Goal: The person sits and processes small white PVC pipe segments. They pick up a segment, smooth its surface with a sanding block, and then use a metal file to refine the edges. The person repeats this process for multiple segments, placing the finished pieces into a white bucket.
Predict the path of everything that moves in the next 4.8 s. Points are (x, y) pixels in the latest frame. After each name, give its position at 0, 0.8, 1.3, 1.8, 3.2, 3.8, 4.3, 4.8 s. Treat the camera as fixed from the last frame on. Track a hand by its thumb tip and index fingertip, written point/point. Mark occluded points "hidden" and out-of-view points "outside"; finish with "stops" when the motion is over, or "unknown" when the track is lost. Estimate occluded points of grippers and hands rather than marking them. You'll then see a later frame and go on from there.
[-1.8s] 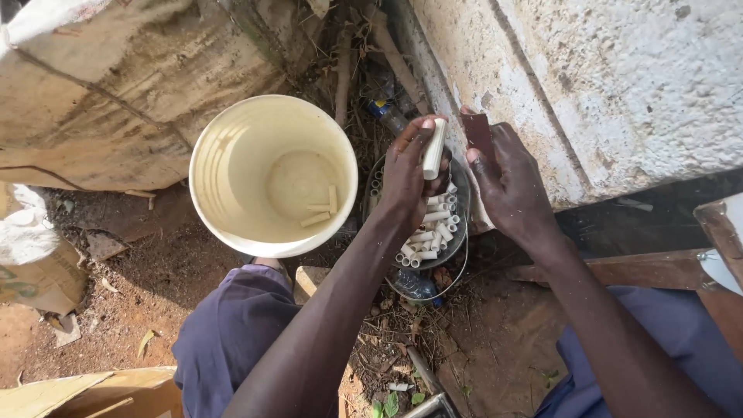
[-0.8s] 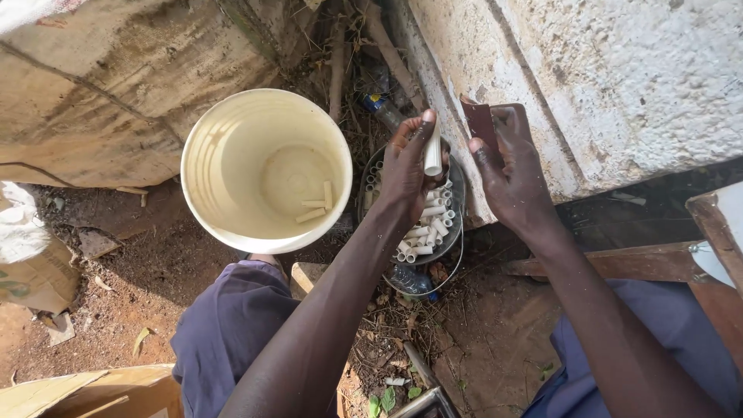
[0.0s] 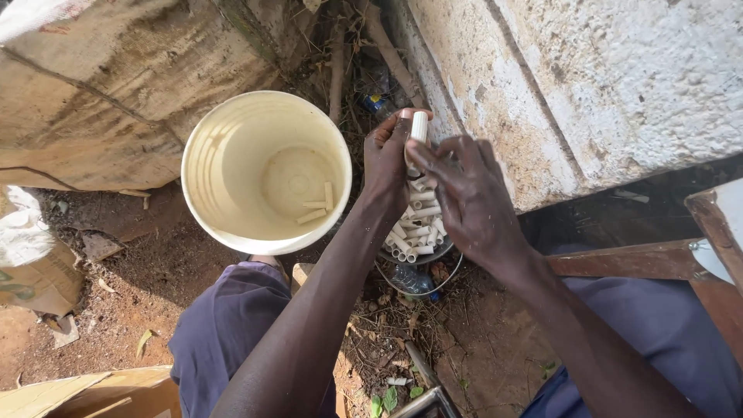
white PVC pipe segment: (418, 135) (418, 140) (422, 140) (423, 147) (431, 151) (427, 153) (422, 151) (429, 146)
dark red sandpaper with tan backing: hidden (450, 176) (460, 173) (468, 167) (470, 168) hidden hidden (463, 167)
left hand: (408, 114)/(427, 115) (417, 107)/(431, 111) (420, 107)/(434, 111) (425, 119)/(440, 126) (438, 124)/(447, 139) (433, 128)/(436, 144) (427, 127)/(440, 136) (426, 121)/(447, 126)
right hand: (445, 175)/(413, 153) (441, 165)/(429, 155) (440, 161)/(433, 148) (446, 154)/(431, 154) (441, 156)/(432, 161) (439, 160)/(426, 174) (442, 157)/(424, 171) (446, 153)/(432, 163)

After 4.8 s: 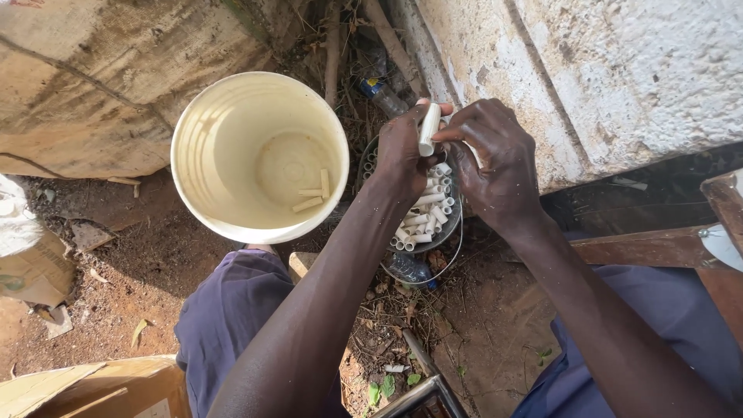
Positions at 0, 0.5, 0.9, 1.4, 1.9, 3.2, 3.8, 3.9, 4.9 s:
white PVC pipe segment: (428, 130) (427, 126) (422, 118) (418, 119) (405, 116) (415, 118) stops
dark red sandpaper with tan backing: (464, 151) (469, 153) (468, 150) (430, 145) (463, 156) (458, 146) (437, 138) (453, 145) (466, 165)
left hand: (425, 104)/(447, 108) (426, 96)/(447, 100) (421, 90)/(442, 91) (412, 93)/(434, 92) (398, 87)/(423, 86) (413, 84)/(430, 87) (409, 90)/(430, 96) (418, 88)/(438, 93) (413, 86)/(438, 90)
right hand: (447, 136)/(433, 147) (441, 126)/(427, 140) (449, 130)/(431, 138) (436, 145)/(418, 146) (451, 134)/(452, 123) (442, 133)/(431, 121) (430, 139)/(410, 133) (436, 127)/(423, 132) (447, 141)/(436, 160)

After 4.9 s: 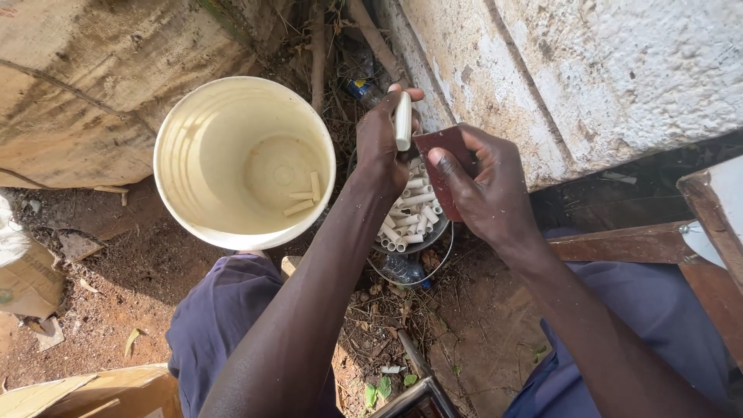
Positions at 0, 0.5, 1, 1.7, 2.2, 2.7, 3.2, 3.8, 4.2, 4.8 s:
white PVC pipe segment: (403, 121) (413, 126) (409, 113) (422, 119) (407, 143) (396, 160) (388, 173) (366, 150) (344, 158) (310, 170)
dark red sandpaper with tan backing: (447, 168) (445, 143) (447, 153) (454, 140) (502, 150) (514, 150) (498, 138) (505, 134) (505, 132) (515, 138)
left hand: (398, 89)/(422, 92) (411, 97)/(435, 98) (401, 74)/(430, 79) (417, 78)/(443, 90) (409, 209)/(413, 194) (414, 208)/(417, 208) (383, 168)/(400, 163) (363, 150)/(366, 140) (303, 124)/(270, 94) (397, 197)/(401, 198)
right hand: (428, 144)/(418, 164) (429, 128)/(414, 137) (436, 125)/(428, 120) (443, 121)/(437, 122) (492, 125)/(486, 110) (503, 129)/(494, 123) (484, 118)/(518, 86) (487, 109)/(497, 101) (490, 105)/(486, 125) (498, 114)/(519, 92)

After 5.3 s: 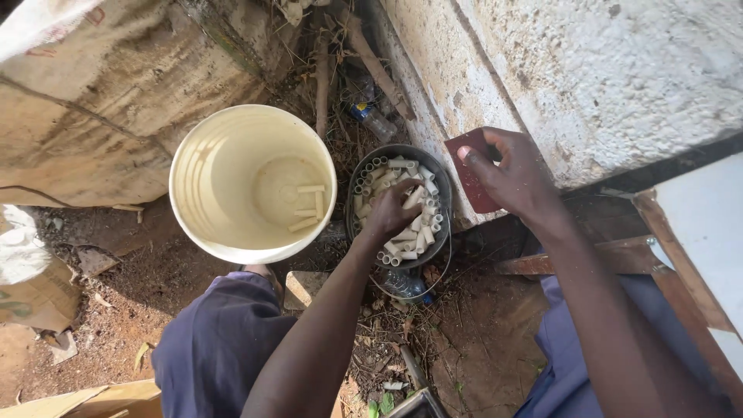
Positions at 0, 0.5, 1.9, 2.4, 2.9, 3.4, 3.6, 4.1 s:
dark red sandpaper with tan backing: (476, 171) (462, 161) (456, 138) (455, 137) (467, 147) (462, 156) (466, 139) (464, 141)
white PVC pipe segment with black stain: (413, 197) (426, 171) (428, 145) (434, 151) (429, 143) (440, 145) stops
left hand: (422, 208)/(425, 185) (451, 174)/(445, 144) (423, 138)/(448, 136) (429, 140)/(449, 140) (419, 126)/(437, 125) (438, 126)/(456, 131) (439, 126)/(459, 133) (444, 137)/(460, 142)
right hand: (459, 125)/(483, 102) (449, 128)/(463, 103) (444, 130)/(439, 131) (454, 128)/(450, 147) (457, 120)/(457, 120) (447, 133)/(439, 135) (452, 123)/(442, 123) (454, 122)/(444, 121)

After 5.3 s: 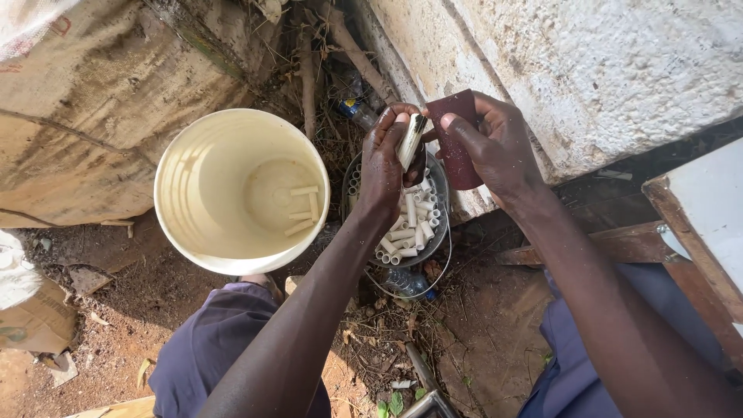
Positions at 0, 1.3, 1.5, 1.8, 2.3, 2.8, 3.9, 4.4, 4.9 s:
dark red sandpaper with tan backing: (457, 140) (457, 163) (461, 163) (462, 167) (457, 171) (457, 170) (465, 164) (415, 203) (419, 208)
white PVC pipe segment with black stain: (410, 142) (421, 137) (427, 139) (430, 139) (428, 138) (430, 140) (442, 144) (383, 174) (396, 212)
left hand: (407, 117)/(423, 114) (406, 115)/(423, 116) (416, 111)/(433, 117) (418, 112)/(437, 117) (416, 112)/(434, 116) (422, 114)/(439, 119) (432, 123)/(448, 128) (396, 167)/(395, 172) (398, 206)/(393, 200)
right hand: (442, 120)/(439, 119) (438, 125)/(447, 130) (454, 118)/(452, 127) (440, 129)/(442, 135) (438, 131)/(439, 139) (436, 123)/(440, 136) (444, 124)/(451, 121) (414, 206)/(419, 194) (397, 227)/(394, 205)

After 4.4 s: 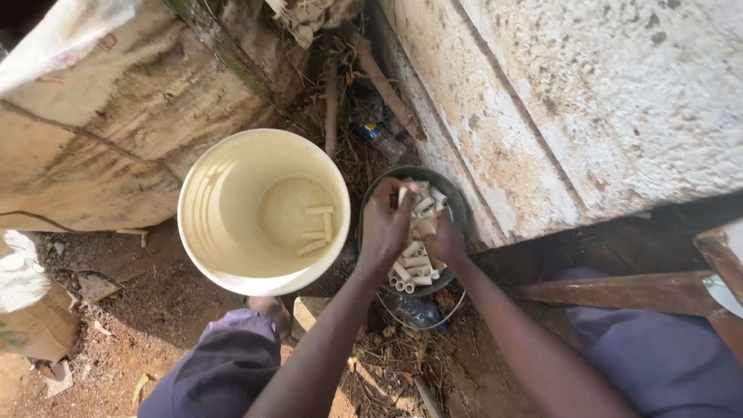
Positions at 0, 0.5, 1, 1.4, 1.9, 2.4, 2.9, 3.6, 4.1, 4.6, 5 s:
dark red sandpaper with tan backing: (428, 226) (435, 233) (441, 240) stops
white PVC pipe segment with black stain: (403, 197) (407, 233) (408, 238) (409, 242) (410, 248) (407, 236) (411, 221) (437, 173) (436, 176) (447, 176) (445, 174)
long thin metal file blade: hidden outside outside outside (349, 130) (427, 183) (493, 229) (495, 275) (510, 269) (462, 170) (453, 169)
left hand: (417, 192)/(415, 195) (409, 228)/(404, 221) (431, 246)/(422, 250) (429, 244)/(428, 242) (413, 249)/(415, 243) (414, 236)/(410, 234) (408, 211)/(410, 211) (423, 168)/(443, 167) (433, 152)/(448, 152) (443, 155)/(457, 156) (441, 153)/(458, 153)
right hand: (427, 230)/(432, 218) (408, 250)/(405, 227) (334, 97)/(340, 98) outside (388, 177)/(380, 171) (429, 235)/(430, 238) (440, 200)/(429, 197) (467, 177)/(468, 156) (473, 165)/(460, 169) (473, 164)/(463, 179) (467, 171)/(455, 181)

